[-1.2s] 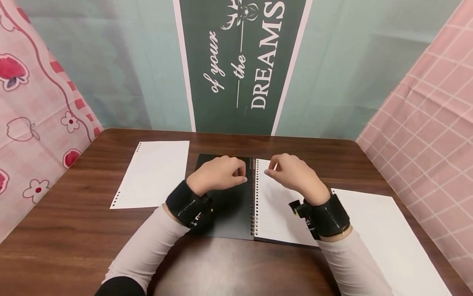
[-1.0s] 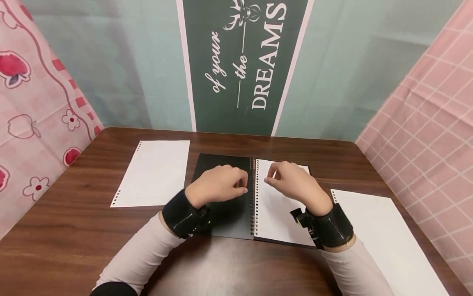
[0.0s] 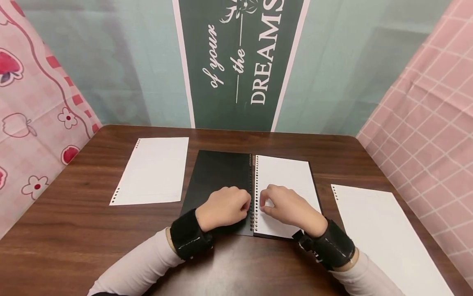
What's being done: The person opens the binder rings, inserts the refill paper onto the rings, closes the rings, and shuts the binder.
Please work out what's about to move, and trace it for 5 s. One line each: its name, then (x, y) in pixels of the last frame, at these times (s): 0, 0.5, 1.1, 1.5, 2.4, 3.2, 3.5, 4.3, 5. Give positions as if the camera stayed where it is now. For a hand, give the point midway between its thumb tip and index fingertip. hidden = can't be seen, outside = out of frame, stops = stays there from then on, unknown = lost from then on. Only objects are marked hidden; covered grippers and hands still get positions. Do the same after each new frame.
left hand: (245, 212) (249, 214) (252, 214) (249, 219) (250, 230) (254, 228) stops
right hand: (270, 210) (264, 215) (264, 215) (267, 216) (264, 234) (267, 216) stops

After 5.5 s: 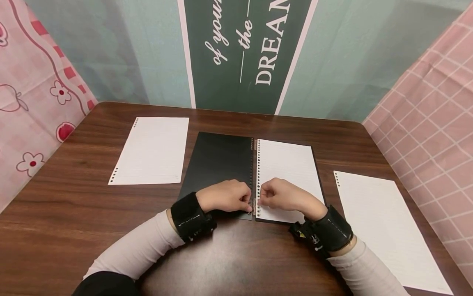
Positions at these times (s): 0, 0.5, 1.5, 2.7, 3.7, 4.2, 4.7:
left hand: (251, 211) (251, 212) (268, 198) (296, 195) (310, 203) (322, 207) (336, 211)
right hand: (268, 206) (270, 205) (281, 194) (320, 175) (371, 184) (402, 193) unknown

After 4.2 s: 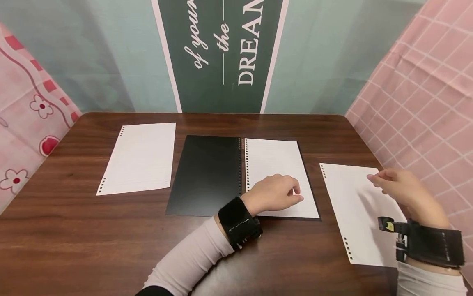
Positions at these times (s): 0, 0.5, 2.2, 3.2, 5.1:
white hole-punched refill sheet: (367, 212) (367, 212) hidden (365, 190) (337, 176)
left hand: (306, 200) (319, 202) (338, 208) (338, 194) (308, 173)

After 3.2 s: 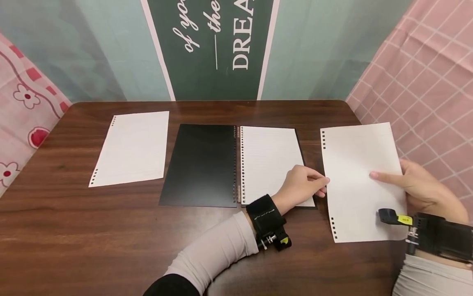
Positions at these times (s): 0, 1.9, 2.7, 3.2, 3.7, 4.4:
white hole-punched refill sheet: (364, 181) (334, 164) (309, 150) (292, 148) (277, 151) (274, 155)
left hand: (336, 184) (305, 162) (280, 149) (263, 147) (249, 150) (250, 152)

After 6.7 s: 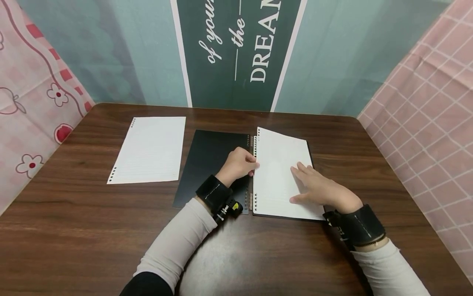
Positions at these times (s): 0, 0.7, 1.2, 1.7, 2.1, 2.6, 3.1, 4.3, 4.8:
left hand: (264, 166) (258, 160) (261, 140) (262, 142) (262, 142) (274, 165) (262, 202) (263, 210) (263, 205)
right hand: (296, 184) (297, 185) (297, 185) (298, 185) (297, 185) (297, 185) (298, 184) (299, 183) (296, 169)

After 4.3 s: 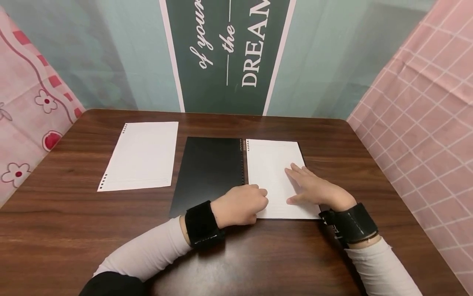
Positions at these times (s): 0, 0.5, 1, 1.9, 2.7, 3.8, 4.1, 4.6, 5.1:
left hand: (256, 213) (255, 208) (224, 177) (171, 149) (129, 144) (128, 153) (126, 151) (124, 149) (124, 148)
right hand: (291, 185) (288, 171) (273, 162) (233, 154) (198, 150) (176, 151) (175, 151) stops

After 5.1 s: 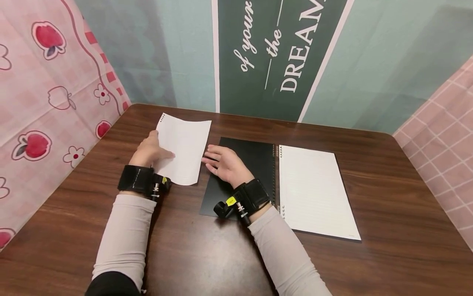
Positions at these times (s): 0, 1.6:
white hole-punched refill sheet: (180, 150) (197, 136)
left hand: (165, 143) (173, 132)

